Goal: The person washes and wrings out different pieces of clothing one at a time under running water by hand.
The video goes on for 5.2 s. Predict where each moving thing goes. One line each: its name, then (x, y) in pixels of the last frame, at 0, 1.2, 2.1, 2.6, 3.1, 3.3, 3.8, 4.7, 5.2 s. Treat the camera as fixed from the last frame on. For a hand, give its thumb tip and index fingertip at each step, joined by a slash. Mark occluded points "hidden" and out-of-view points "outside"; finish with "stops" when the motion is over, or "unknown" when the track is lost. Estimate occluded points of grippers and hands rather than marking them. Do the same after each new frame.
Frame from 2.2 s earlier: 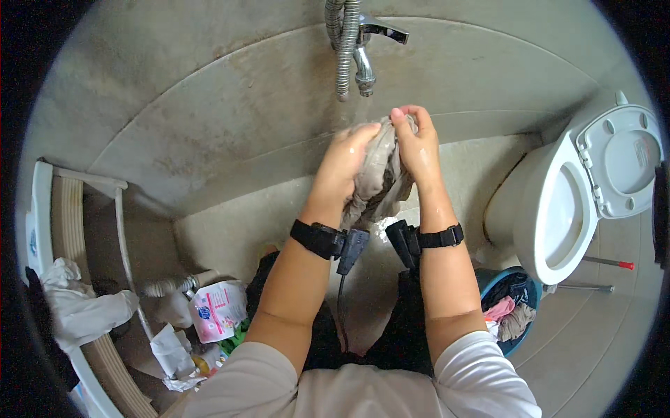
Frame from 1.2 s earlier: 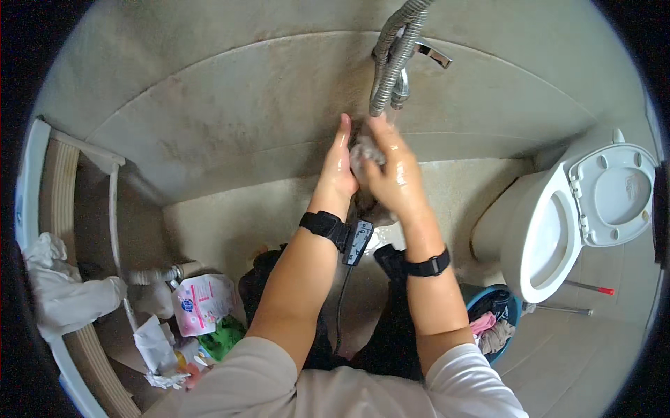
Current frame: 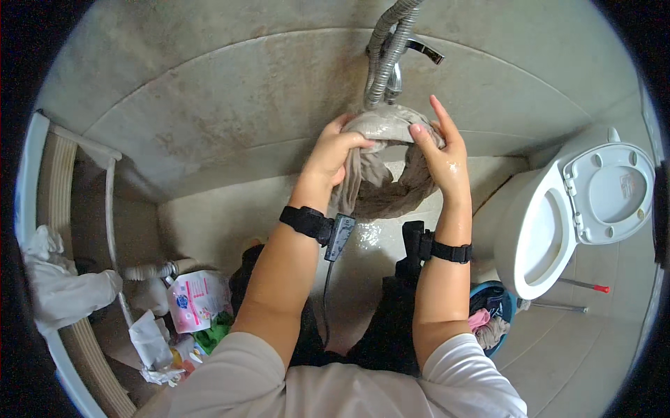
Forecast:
wet beige garment: (385, 141) (354, 156) (368, 195) (360, 180) (380, 174) (377, 170) (366, 203) (362, 199) (362, 169)
left hand: (375, 138)/(375, 116) (344, 122)/(362, 126) (363, 129)/(374, 136) (378, 125)/(362, 123) (369, 157)/(365, 126) (341, 119)/(354, 115) (361, 134)/(372, 136) (350, 125)/(363, 126) (340, 112)/(354, 118)
right hand: (416, 127)/(436, 100) (340, 147)/(347, 137) (363, 135)/(367, 137) (358, 171)/(370, 134) (409, 132)/(421, 107) (411, 133)/(421, 106) (356, 139)/(368, 136) (347, 136)/(357, 134) (366, 141)/(376, 117)

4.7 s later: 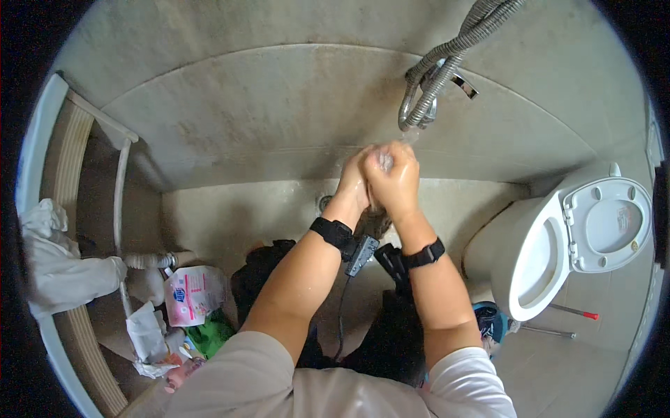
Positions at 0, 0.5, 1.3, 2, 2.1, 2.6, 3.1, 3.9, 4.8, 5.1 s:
wet beige garment: (377, 214) (380, 186) (390, 192) (387, 195) (390, 190) (385, 182) (410, 183) (405, 166) (399, 179) (392, 168)
left hand: (372, 142)/(384, 144) (366, 129)/(378, 136) (382, 153)/(356, 130) (377, 119)/(389, 133) (384, 148)/(382, 150) (392, 166)/(388, 148) (415, 206)/(408, 145) (413, 161)/(400, 129) (399, 162)/(393, 144) (405, 157)/(403, 138)
right hand: (372, 153)/(381, 152) (388, 159)/(400, 138) (426, 132)/(422, 139) (400, 162)/(397, 154) (414, 151)/(407, 145) (436, 156)/(439, 152) (430, 156)/(443, 143) (406, 175)/(415, 150) (421, 181)/(432, 152) (404, 163)/(409, 133)

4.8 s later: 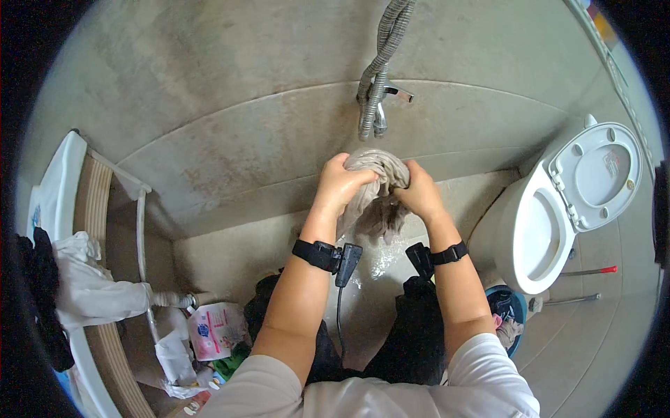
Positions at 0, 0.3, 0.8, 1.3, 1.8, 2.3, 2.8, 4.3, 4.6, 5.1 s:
wet beige garment: (377, 188) (367, 179) (380, 187) (373, 222) (358, 191) (374, 202) (377, 177) (390, 224) (376, 306) (371, 307)
left hand: (370, 172)/(363, 159) (373, 167)/(370, 151) (365, 166)/(360, 146) (354, 151)/(368, 154) (341, 151)/(357, 153) (364, 155)/(373, 157) (372, 152)/(361, 142) (405, 228)/(383, 183) (334, 276)/(342, 271) (346, 278)/(367, 278)
right hand: (398, 185)/(402, 158) (377, 173)/(376, 146) (397, 164)/(394, 131) (355, 156)/(363, 154) (362, 162)/(363, 147) (368, 146)/(372, 151) (379, 152)/(379, 146) (368, 240)/(386, 194) (376, 291)/(388, 260) (419, 310)/(402, 287)

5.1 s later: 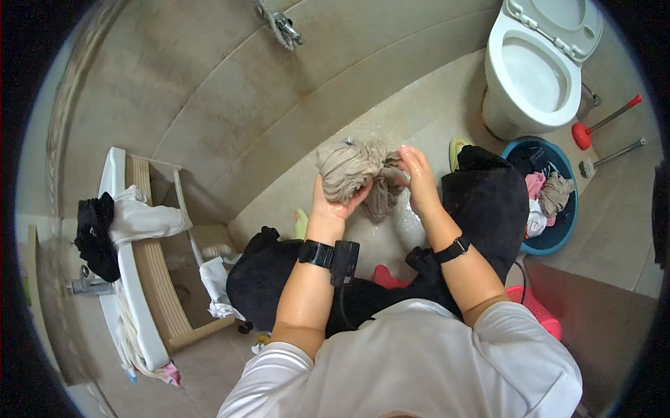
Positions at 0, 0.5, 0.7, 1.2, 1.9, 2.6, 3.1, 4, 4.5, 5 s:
wet beige garment: (361, 173) (362, 182) (362, 176) (365, 161) (348, 145) (367, 151) (358, 169) (359, 163) (364, 186) (372, 201)
left hand: (328, 156)/(349, 151) (328, 173)/(354, 171) (363, 196)/(373, 191) (357, 198)/(346, 173) (296, 149)/(299, 144) (384, 227)/(383, 220) (322, 192)/(328, 190) (364, 200)/(369, 175) (384, 247)/(389, 225) (392, 264)/(399, 241)
right hand: (396, 152)/(388, 149) (378, 120)/(352, 128) (354, 126)/(344, 132) (356, 127)/(352, 133) (358, 114)/(346, 122) (346, 177)/(358, 174) (350, 144)/(346, 146) (357, 156)/(346, 166) (356, 202)/(358, 204) (366, 222)/(369, 225)

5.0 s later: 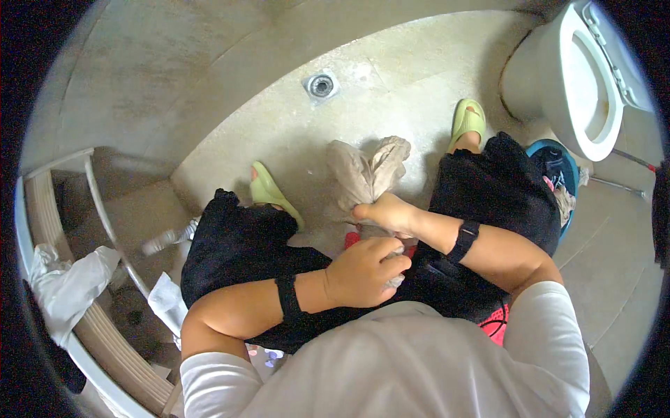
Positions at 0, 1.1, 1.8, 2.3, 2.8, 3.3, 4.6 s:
wet beige garment: (366, 183) (353, 199) (321, 156) (322, 153) (371, 136) (368, 135) (394, 78)
left hand: (390, 283)/(406, 262) (358, 209)/(371, 201) (302, 115)/(349, 130) (278, 148)/(339, 179) (373, 182)/(356, 135) (360, 178)/(339, 144) (291, 115)/(289, 106)
right hand: (352, 207)/(353, 203) (344, 166)/(344, 182) (403, 82)/(365, 111) (427, 113)/(382, 84) (382, 62)/(385, 55) (371, 106)/(380, 52) (490, 42)/(477, 23)

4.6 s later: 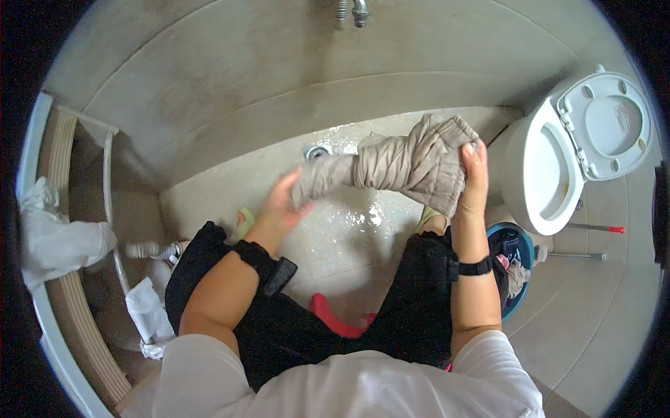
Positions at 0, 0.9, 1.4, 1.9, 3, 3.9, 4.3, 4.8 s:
wet beige garment: (393, 165) (374, 200) (371, 200) (406, 155) (385, 206) (383, 225) (391, 192) (410, 178)
left hand: (302, 176)/(301, 168) (369, 283)/(380, 274) (371, 271)/(380, 258) (331, 195)/(359, 215) (337, 200)/(333, 153) (359, 293)/(375, 281) (352, 262)/(381, 231) (336, 188)/(348, 196)
right hand: (467, 146)/(462, 130) (397, 174)/(406, 146) (387, 173)/(394, 158) (504, 157)/(492, 148) (456, 154)/(434, 151) (408, 173)/(393, 170) (436, 159)/(424, 149) (483, 160)/(476, 135)

